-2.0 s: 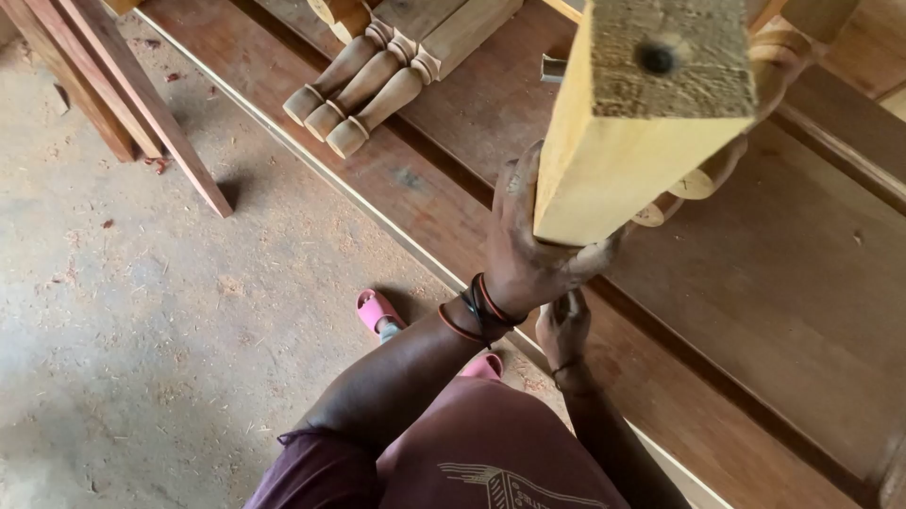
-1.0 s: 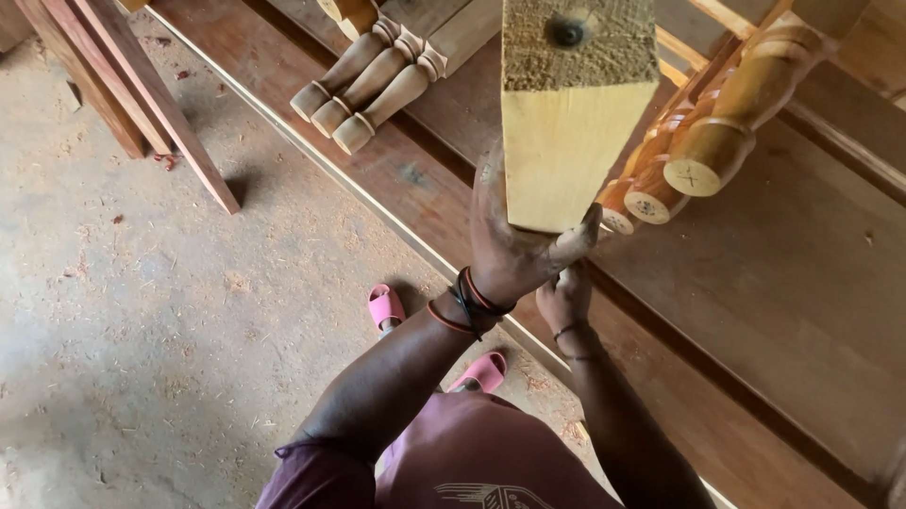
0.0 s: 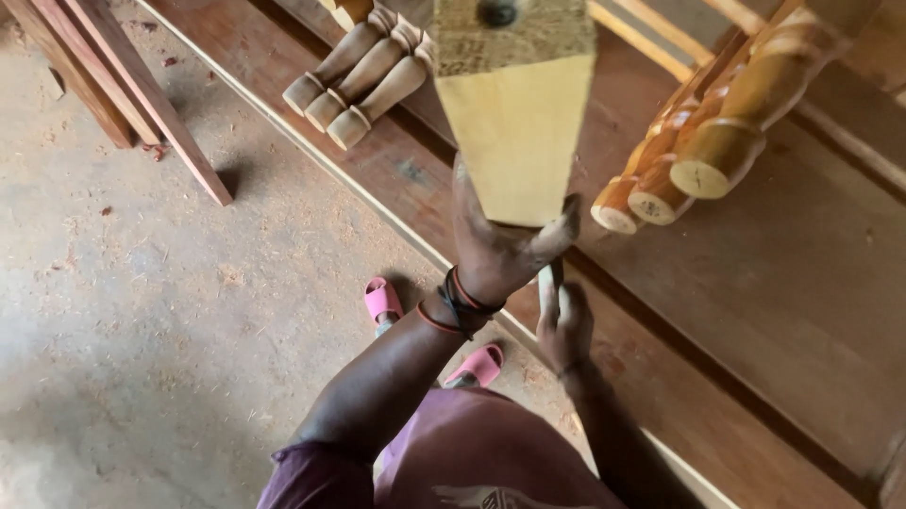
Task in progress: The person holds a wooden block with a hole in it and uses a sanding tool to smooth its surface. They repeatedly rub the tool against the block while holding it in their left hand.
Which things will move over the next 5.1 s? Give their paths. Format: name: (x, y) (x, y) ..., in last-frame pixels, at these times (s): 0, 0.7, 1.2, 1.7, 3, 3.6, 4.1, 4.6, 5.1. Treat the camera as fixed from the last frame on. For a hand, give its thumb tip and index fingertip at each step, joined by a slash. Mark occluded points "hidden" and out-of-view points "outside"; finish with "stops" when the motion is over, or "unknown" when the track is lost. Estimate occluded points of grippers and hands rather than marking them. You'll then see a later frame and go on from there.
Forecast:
pale wooden leg with a square end and hole: (518, 141) (551, 153) (554, 152) (574, 146) (563, 153) (564, 160) (580, 166) (582, 177) (575, 185)
folded sandpaper sanding tool: (551, 280) (556, 293) (558, 284) (555, 286) (552, 295) (559, 285) (555, 293) (559, 296) (556, 305)
left hand: (573, 207)/(539, 163) (587, 213)/(539, 141) (590, 214)/(538, 133) (598, 212)/(544, 129) (591, 217)/(544, 138) (594, 221)/(548, 144) (594, 223)/(557, 145) (598, 232)/(567, 161) (596, 237)/(573, 169)
right hand: (550, 287)/(550, 291) (554, 296)/(555, 296) (554, 272)/(553, 263) (551, 267)/(548, 277) (552, 297)/(548, 289) (555, 269)/(551, 265) (559, 266)/(552, 273) (563, 279)/(560, 289) (555, 297)/(551, 301)

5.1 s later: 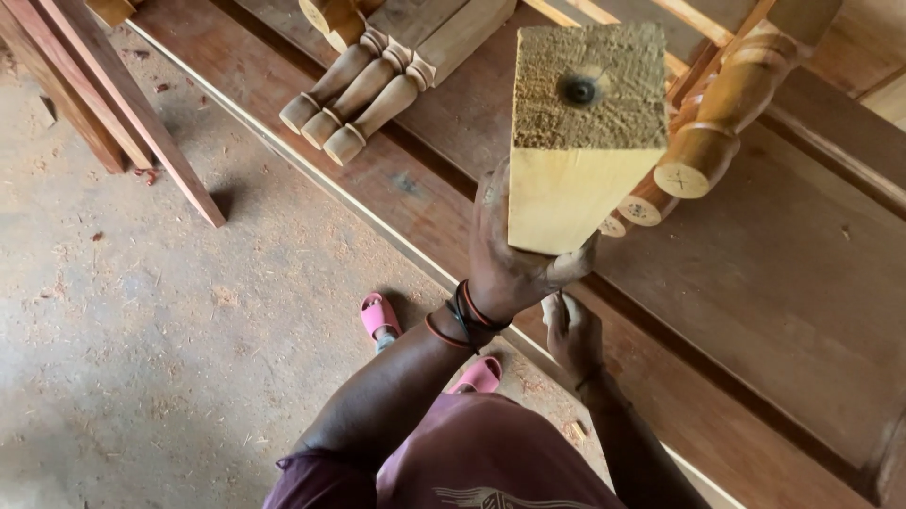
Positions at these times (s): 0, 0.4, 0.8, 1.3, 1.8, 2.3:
pale wooden leg with a square end and hole: (571, 184) (561, 180) (567, 186) (581, 180) (588, 178) (429, 155)
folded sandpaper sanding tool: (552, 304) (552, 297) (554, 298) (555, 298) (555, 297) (573, 232)
left hand: (593, 233)/(569, 169) (593, 236)/(571, 181) (593, 236)/(572, 176) (599, 233)/(558, 159) (610, 239)/(564, 157) (507, 205)/(469, 170)
right hand: (552, 297)/(547, 300) (552, 285)/(552, 283) (550, 286)/(552, 289) (549, 264)/(551, 258) (553, 283)/(550, 279) (577, 253)/(576, 252)

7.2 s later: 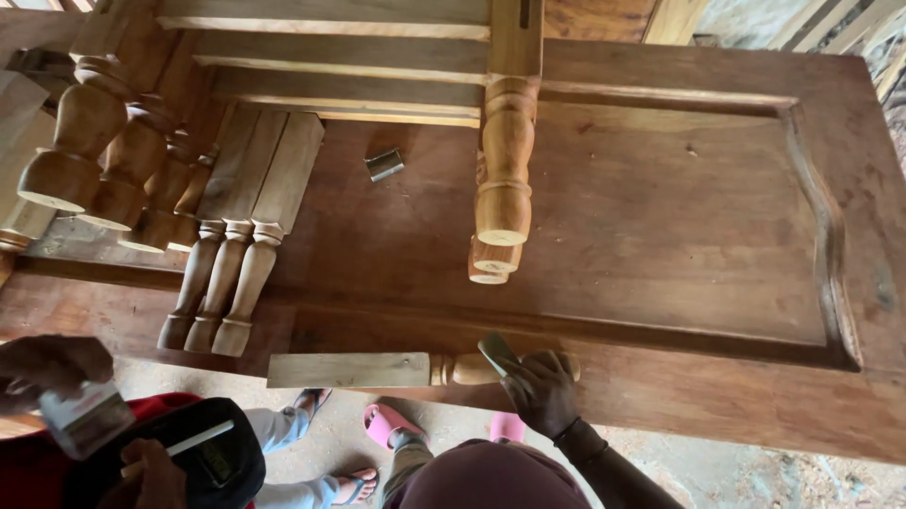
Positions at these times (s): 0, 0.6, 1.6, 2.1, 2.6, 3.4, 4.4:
folded sandpaper sanding tool: (498, 355) (496, 351) (500, 352) (502, 353) (501, 358) (600, 342) (554, 341)
green lighter: hidden (313, 405) (291, 381) hidden hidden (121, 396) hidden
right hand: (506, 378)/(504, 360) (504, 375)/(497, 355) (505, 371)/(509, 362) (504, 378)/(501, 359) (505, 382)/(501, 364) (604, 362)/(592, 358) (568, 356)/(555, 354)

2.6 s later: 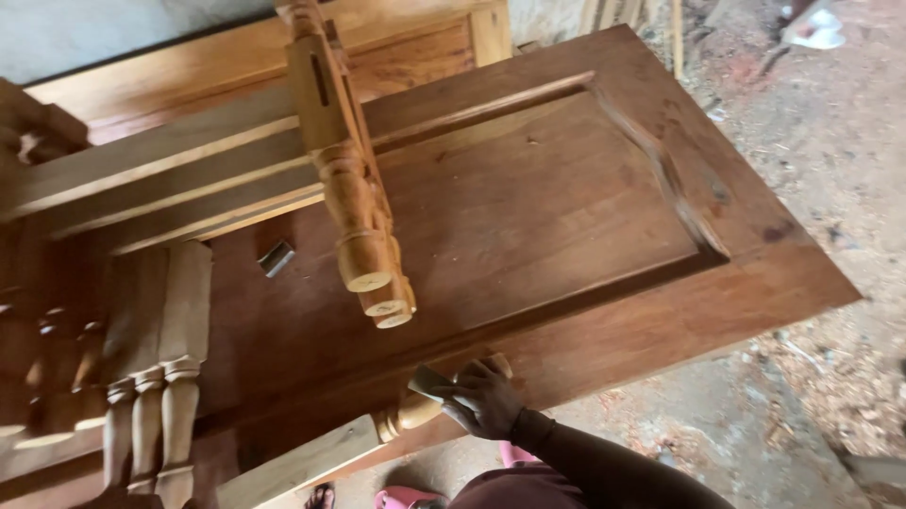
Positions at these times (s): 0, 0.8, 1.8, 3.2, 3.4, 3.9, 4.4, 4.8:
pale wooden leg with a square end and hole: (360, 437) (368, 433) (357, 442) (113, 501) (123, 476) (152, 423) (161, 405) (189, 385)
folded sandpaper sanding tool: (433, 385) (514, 334) (486, 350) (398, 393) (381, 399) (357, 397) (358, 370) (381, 388)
left hand: (384, 504)/(358, 465) (409, 428)/(383, 402) (272, 465)/(285, 468) (198, 454)/(62, 500) (216, 449)/(73, 490) (242, 431)/(99, 476) (240, 429)/(116, 437) (249, 428)/(164, 413)
right hand: (445, 405)/(435, 390) (523, 349)/(516, 351) (500, 358)/(493, 361) (411, 408)/(410, 406) (390, 413)/(390, 406) (364, 410)/(364, 401) (367, 389)/(365, 386) (376, 381)/(373, 374)

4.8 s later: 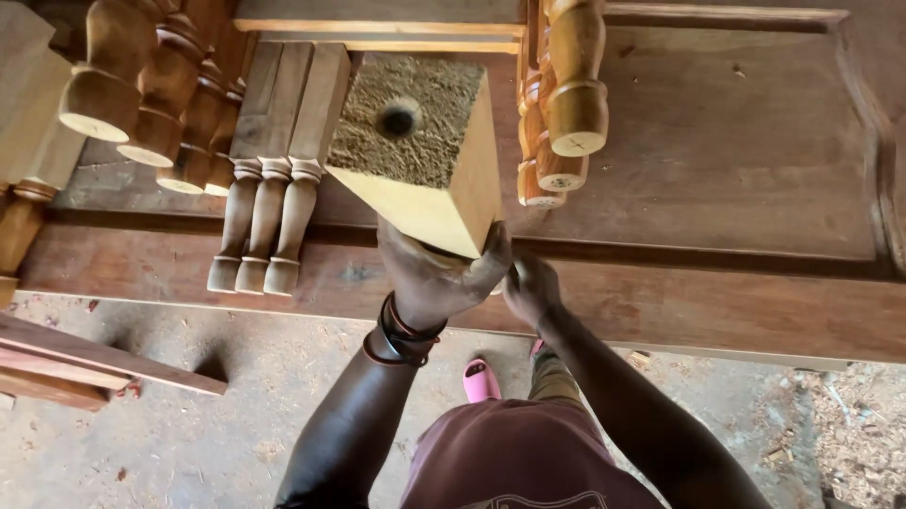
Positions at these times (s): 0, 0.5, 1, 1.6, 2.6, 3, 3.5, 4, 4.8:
pale wooden leg with a square end and hole: (436, 187) (418, 211) (412, 210) (405, 212) (420, 206) (406, 202) (406, 222) (392, 212) (393, 226)
folded sandpaper sanding tool: (510, 273) (510, 294) (509, 278) (507, 293) hidden hidden (506, 305) (502, 280) hidden
left hand: (499, 247)/(441, 199) (494, 254)/(461, 219) (479, 257)/(441, 215) (469, 253)/(431, 217) (470, 256)/(422, 214) (468, 255)/(423, 219) (463, 259)/(416, 223) (455, 256)/(410, 222) (461, 271)/(417, 229)
right hand: (507, 265)/(506, 257) (512, 290)/(511, 288) (507, 276)/(506, 275) (507, 291)/(508, 292) (497, 279)/(505, 253) (499, 283)/(499, 274) (504, 294)/(503, 287) (498, 274)/(498, 273) (490, 273)/(493, 266)

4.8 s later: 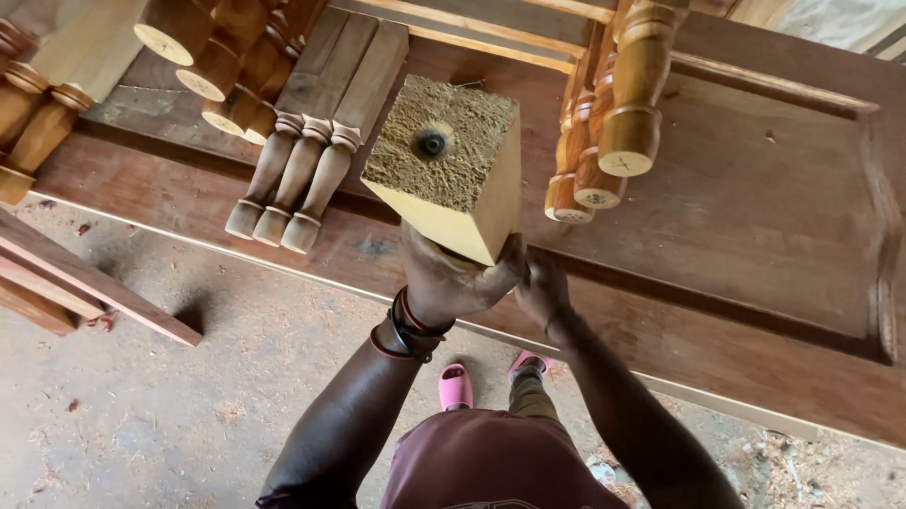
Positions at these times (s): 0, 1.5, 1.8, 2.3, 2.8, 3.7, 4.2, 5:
pale wooden leg with a square end and hole: (456, 195) (457, 198) (466, 201) (454, 206) (458, 214) (438, 221) (425, 232) (350, 262)
folded sandpaper sanding tool: hidden hidden hidden hidden (529, 297) (522, 273) (512, 240) (496, 260)
left hand: (521, 252)/(490, 201) (516, 261)/(485, 204) (522, 260)/(495, 205) (514, 265)/(478, 204) (516, 268)/(483, 210) (506, 279)/(469, 220) (491, 287)/(457, 236) (430, 284)/(412, 256)
right hand: (512, 267)/(516, 261) (520, 280)/(517, 272) (515, 275)/(515, 268) (520, 268)/(519, 270) (528, 293)/(525, 280) (522, 268)/(519, 265) (504, 263)/(507, 242) (501, 268)/(501, 257)

